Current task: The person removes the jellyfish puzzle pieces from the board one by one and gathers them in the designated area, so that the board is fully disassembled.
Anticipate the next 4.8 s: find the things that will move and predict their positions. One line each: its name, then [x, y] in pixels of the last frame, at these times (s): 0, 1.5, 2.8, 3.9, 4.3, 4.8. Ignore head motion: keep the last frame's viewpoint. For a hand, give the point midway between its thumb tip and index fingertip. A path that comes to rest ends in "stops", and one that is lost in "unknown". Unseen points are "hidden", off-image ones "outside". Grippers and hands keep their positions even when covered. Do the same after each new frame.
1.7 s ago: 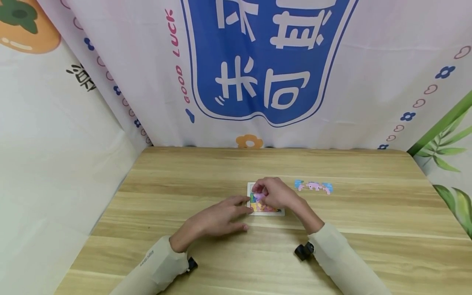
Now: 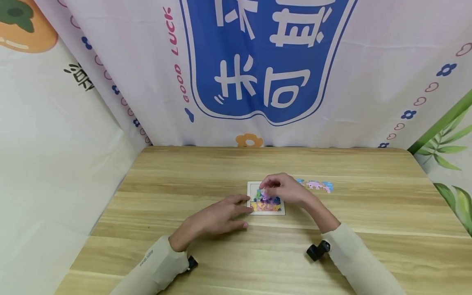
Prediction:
green and pink puzzle piece: [263, 194] [295, 193] [300, 195] hidden hidden hidden
right hand: [256, 191] [289, 189] [294, 191] [285, 190] [277, 189] [270, 191]

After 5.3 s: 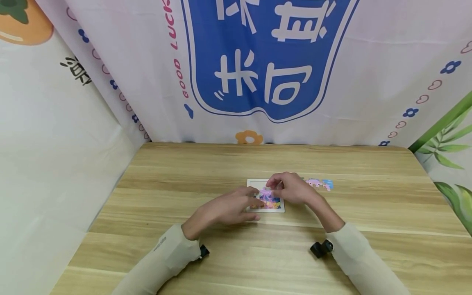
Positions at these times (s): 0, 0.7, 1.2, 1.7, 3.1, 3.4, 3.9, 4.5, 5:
pink and purple puzzle piece: [266, 195] [266, 194] [266, 195] [265, 194] [273, 191] [278, 192] [289, 191] [303, 192] [315, 191]
right hand: [263, 191] [262, 193] [260, 195] [260, 193] [269, 186] [273, 186] [283, 187] [297, 187] [308, 186]

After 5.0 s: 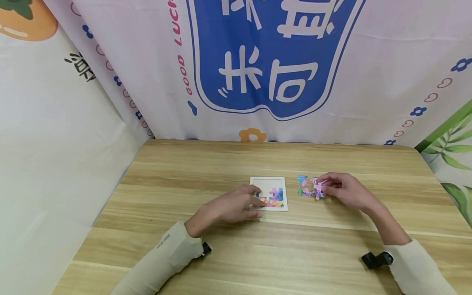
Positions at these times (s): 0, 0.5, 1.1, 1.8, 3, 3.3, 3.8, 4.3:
right hand: [312, 185] [314, 188] [313, 189] [312, 190] [280, 187] [274, 189] [271, 193] [270, 191]

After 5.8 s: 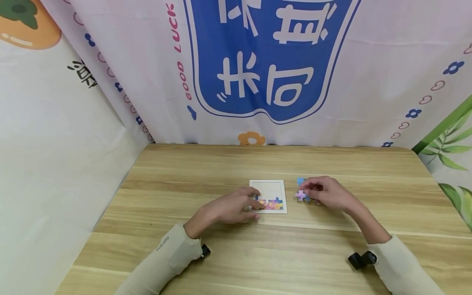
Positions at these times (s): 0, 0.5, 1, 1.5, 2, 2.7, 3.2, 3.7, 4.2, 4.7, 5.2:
pink and dark blue puzzle piece: [304, 196] [317, 196] [333, 197] stops
right hand: [296, 191] [309, 192] [325, 192] [327, 194] [328, 196] [325, 194] [308, 192] [291, 193] [279, 195] [266, 197] [255, 200]

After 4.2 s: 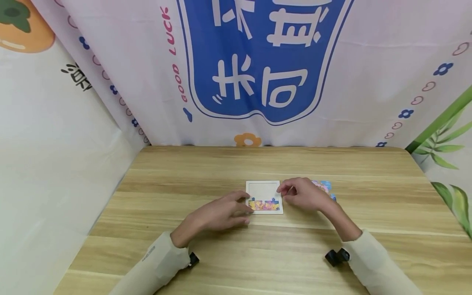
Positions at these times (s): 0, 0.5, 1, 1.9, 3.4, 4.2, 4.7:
yellow corner puzzle piece: [253, 205] [253, 205] [253, 205] [253, 205] [258, 204] [280, 204] [292, 206]
right hand: [275, 195] [262, 198] [251, 201] [247, 204] [253, 198] [274, 199] [285, 199]

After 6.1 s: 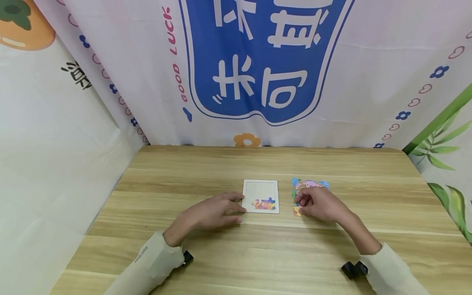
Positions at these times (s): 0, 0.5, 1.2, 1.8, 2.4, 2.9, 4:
orange and pink puzzle piece: [261, 204] [261, 204] [261, 204] [259, 204] [259, 205] [265, 205] [289, 208]
right hand: [291, 207] [276, 203] [255, 203] [255, 204] [254, 201] [260, 201] [283, 202]

